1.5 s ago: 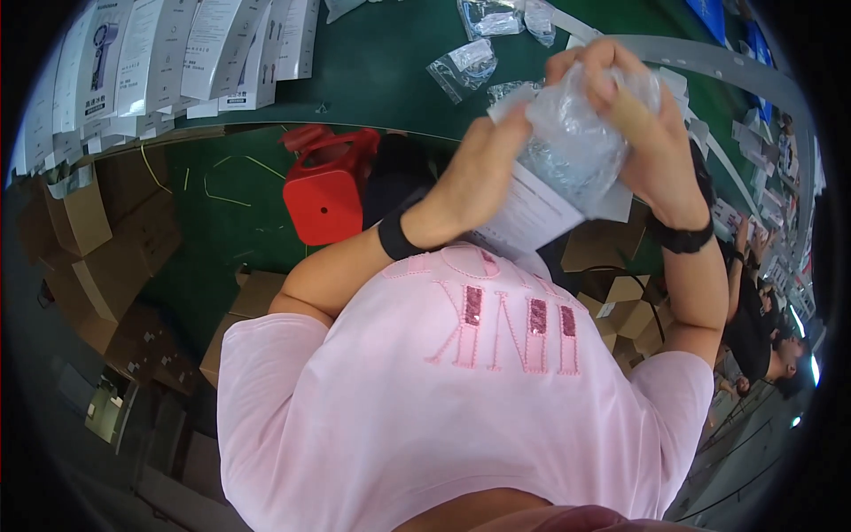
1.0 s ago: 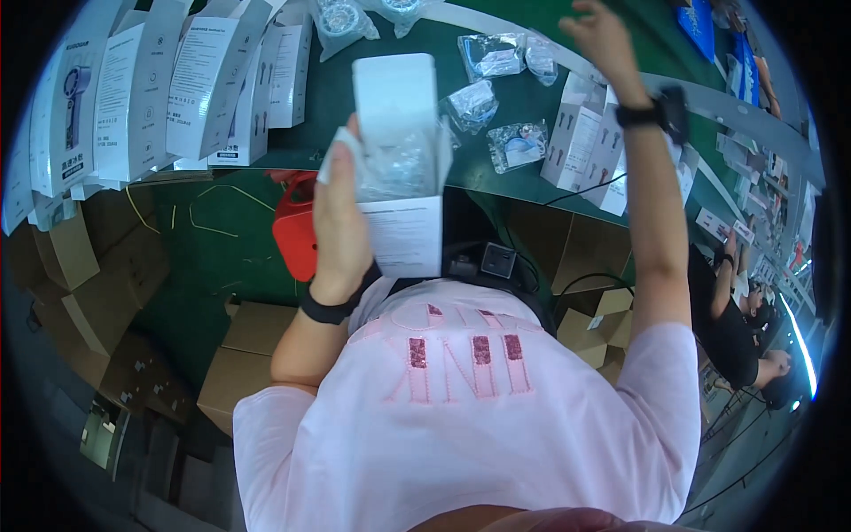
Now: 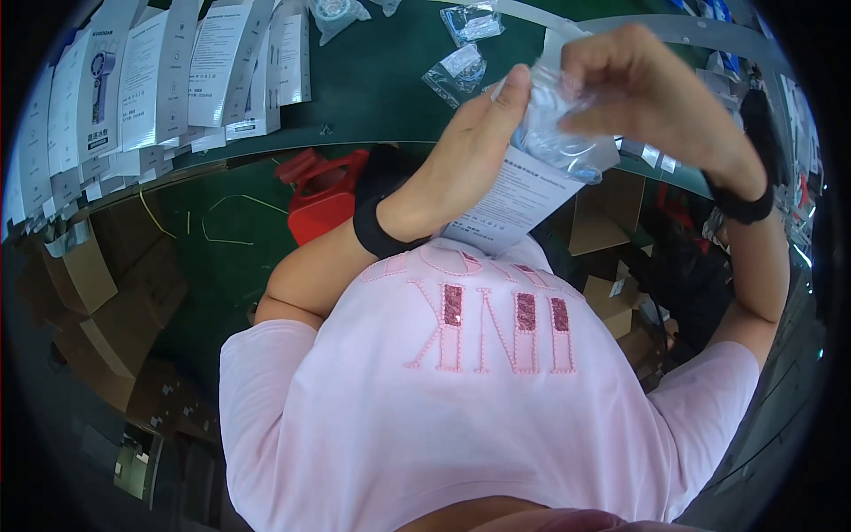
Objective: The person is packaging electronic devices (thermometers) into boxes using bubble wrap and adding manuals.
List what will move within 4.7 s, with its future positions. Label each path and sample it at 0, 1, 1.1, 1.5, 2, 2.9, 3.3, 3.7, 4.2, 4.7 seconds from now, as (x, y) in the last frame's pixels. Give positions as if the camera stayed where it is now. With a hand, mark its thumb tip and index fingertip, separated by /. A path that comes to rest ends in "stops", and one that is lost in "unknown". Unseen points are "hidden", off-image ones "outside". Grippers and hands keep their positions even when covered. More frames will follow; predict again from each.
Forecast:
white product box: (521, 193) (518, 210) (516, 203) (516, 201) (521, 181) (657, 223) (668, 221) (689, 137) (696, 142) (696, 142)
white product box: hidden hidden hidden hidden hidden (695, 151) (695, 151) (607, 90) (615, 105) (511, 129)
left hand: (504, 64)/(553, 100) (551, 184)/(555, 101) (545, 177)/(547, 91) (526, 173)/(537, 86) (534, 159)/(539, 98) (682, 204)/(687, 176) (693, 213)/(697, 185) (597, 105)/(563, 83) (597, 120)/(560, 71) (501, 158)/(459, 125)
right hand: (567, 126)/(577, 107) (575, 238)/(599, 209) (569, 221)/(580, 197) (585, 204)/(552, 176) (588, 166)/(573, 120) (705, 226)/(703, 207) (696, 227)/(698, 191) (697, 139)/(713, 144) (643, 118)/(656, 91) (638, 124)/(645, 90)

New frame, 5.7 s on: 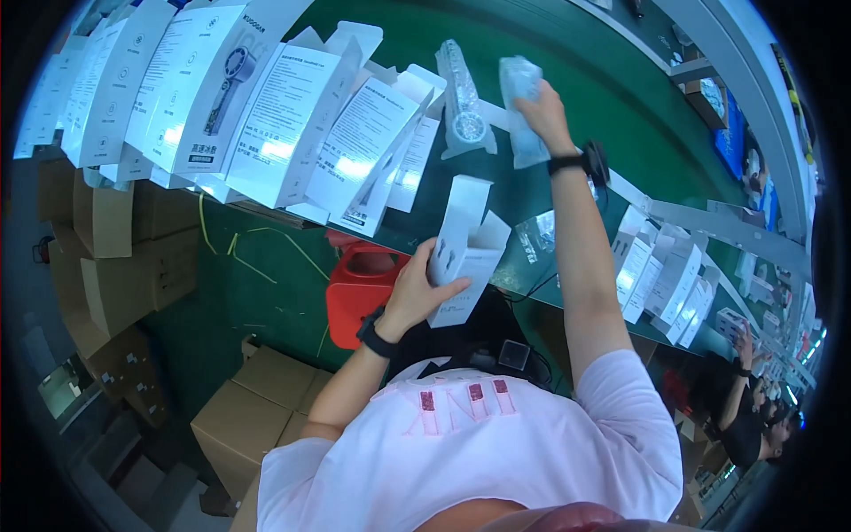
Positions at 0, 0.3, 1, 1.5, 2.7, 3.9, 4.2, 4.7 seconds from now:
white product box: (463, 266) (487, 244) (557, 339) (590, 400) (505, 333) (612, 411) (631, 409) (664, 377)
bubble-wrapped device: (524, 109) (635, 218) (740, 375) (736, 364) (522, 280) hidden hidden hidden
clear accessory bag: (564, 179) (564, 179) (564, 179) (564, 179) (611, 169) hidden hidden hidden
left hand: (465, 281)/(443, 239) (488, 247)/(467, 214) (524, 349)/(533, 266) (603, 337)/(620, 306) (472, 248)/(515, 257) (606, 402)/(633, 353) (629, 399)/(647, 360) (663, 372)/(678, 336)
right hand: (518, 105)/(525, 84) (623, 224)/(626, 162) (801, 321)/(786, 274) unknown

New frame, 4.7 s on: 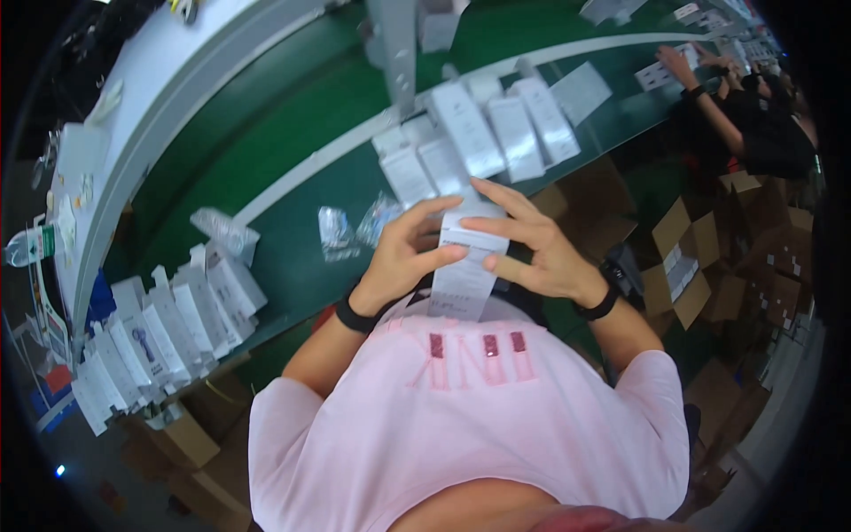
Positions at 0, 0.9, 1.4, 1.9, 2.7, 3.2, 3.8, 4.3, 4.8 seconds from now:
white product box: (468, 259) (620, 81) (604, 84) (604, 84) (604, 84) (604, 84) (604, 84) hidden hidden
white product box: (406, 173) (406, 173) (406, 173) (406, 173) (406, 173) (412, 177) (382, 237) (303, 313) (300, 313)
white product box: hidden hidden (310, 97) (423, 195) (504, 135) (465, 139) hidden hidden hidden
white product box: (439, 24) (439, 24) (410, 26) (521, 23) (550, 111) (493, 130) hidden hidden hidden
left hand: (463, 255)/(458, 201) (345, 68)/(302, 65) (331, 96)/(291, 96) (439, 170)/(390, 172) (522, 109)/(440, 99) (436, 184)/(391, 180) (415, 267)/(340, 240) (288, 281)/(300, 266) (279, 286)/(306, 286)
right hand: (493, 256)/(472, 225) (619, 83)/(642, 68) (430, 22)/(425, 3) (543, 1)/outside (551, 78)/(548, 62) (498, 119)/(489, 78) (398, 251)/(372, 240) (305, 254)/(306, 259) (272, 216)/(276, 193)

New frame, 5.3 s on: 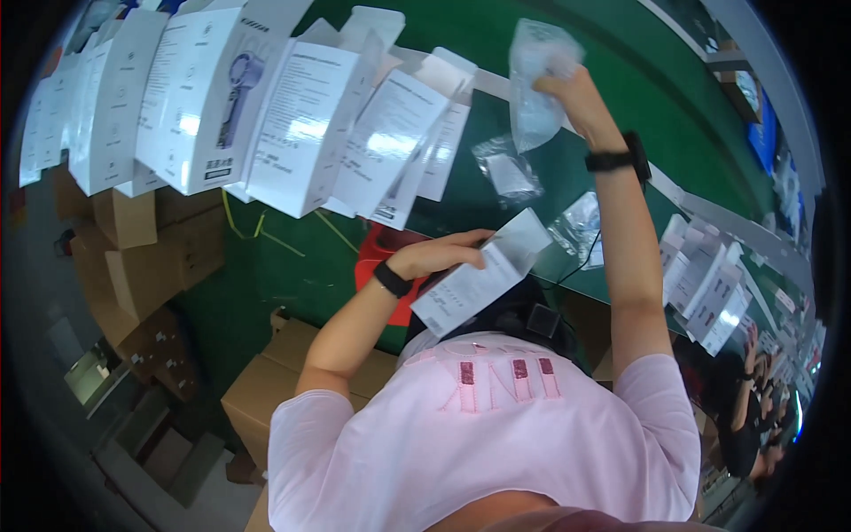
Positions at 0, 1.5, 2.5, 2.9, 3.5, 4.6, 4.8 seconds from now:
clear accessory bag: (507, 170) (507, 170) (507, 170) (507, 170) (604, 113) hidden hidden
bubble-wrapped device: (540, 82) (671, 299) hidden hidden (529, 207) hidden hidden
white product box: (472, 282) (594, 330) (576, 328) (524, 280) (517, 232) (657, 412) (656, 421)
left hand: (485, 262)/(500, 237) (596, 287)/(599, 251) (580, 293)/(584, 240) (552, 270)/(549, 269) (515, 265)/(510, 200) (645, 396)/(665, 347) (642, 408)/(667, 354)
right hand: (537, 87)/(534, 64) (689, 264)/(699, 215) (591, 351)/(590, 303) (532, 186)/(532, 153) (625, 110)/(615, 107) (679, 402)/(673, 390) (654, 446)/(658, 418)

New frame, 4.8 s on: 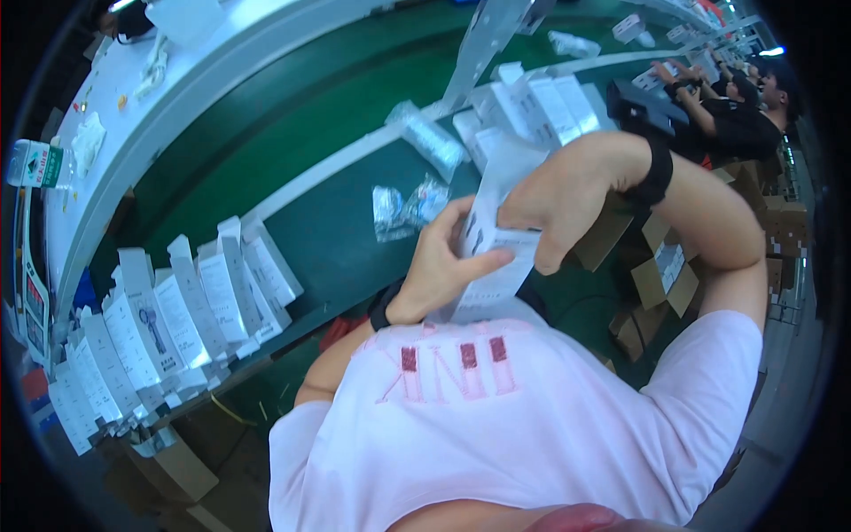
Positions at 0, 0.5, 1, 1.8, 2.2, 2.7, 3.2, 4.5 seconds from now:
white product box: (497, 253) (460, 255) (485, 240) (634, 97) (635, 59) stops
white product box: hidden hidden hidden (478, 29) (478, 29) (437, 55) (390, 89) (593, 69)
white product box: hidden hidden hidden (485, 18) (485, 18) (459, 28) (607, 49) (621, 42)
left hand: (505, 257)/(485, 202) (464, 246)/(450, 198) (489, 239)/(481, 186) (619, 105)/(576, 80) (458, 98)/(393, 91) (419, 74)/(378, 65) (368, 116)/(350, 128) (616, 85)/(519, 68)
right hand: (547, 265)/(533, 244) (483, 202)/(465, 143) (516, 206)/(498, 191) (632, 100)/(637, 70) (617, 91)/(638, 89) (469, 44)/(458, 32) (617, 68)/(614, 62) (622, 63)/(622, 51)

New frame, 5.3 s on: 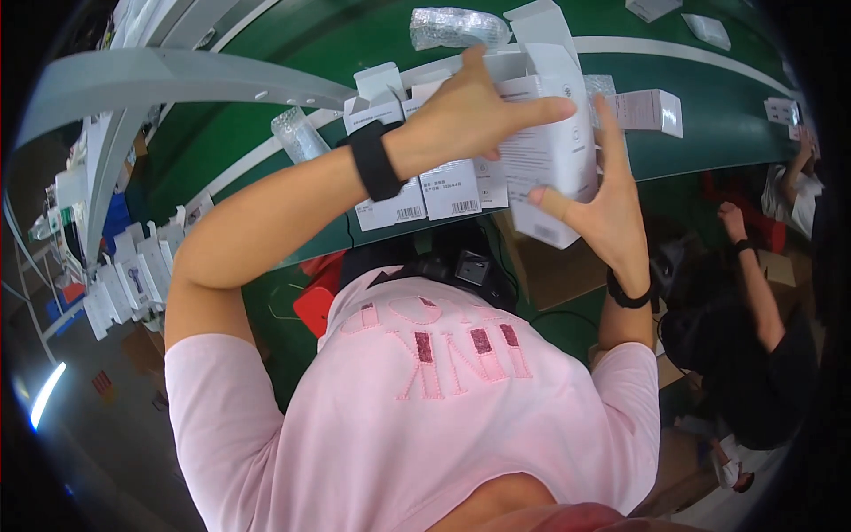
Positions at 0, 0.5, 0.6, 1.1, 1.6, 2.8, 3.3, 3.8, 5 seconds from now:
white product box: (548, 146) (528, 128) stops
bubble-wrapped device: (459, 28) (459, 28) (459, 28) (420, 0) (332, 292) (176, 297) (307, 305) (427, 265) (247, 292)
white product box: (362, 180) (362, 180) (362, 180) (362, 180) (362, 180) (362, 180) (362, 180) (374, 192) (218, 260)
left hand: (568, 113)/(484, 64) (361, 286)/(384, 199) (344, 254)/(364, 191) (300, 252)/(320, 199) (423, 330)/(408, 213) (218, 290)/(186, 269) (343, 229)/(341, 204) (375, 207)/(358, 186) (228, 282)/(239, 232)
right hand: (545, 189)/(587, 99) (533, 10)/outside (486, 8)/outside (522, 6)/outside (439, 336)/(465, 217) (207, 310)/(176, 307) (339, 278)/(348, 267) (397, 269)/(393, 219) (261, 264)/(261, 245)

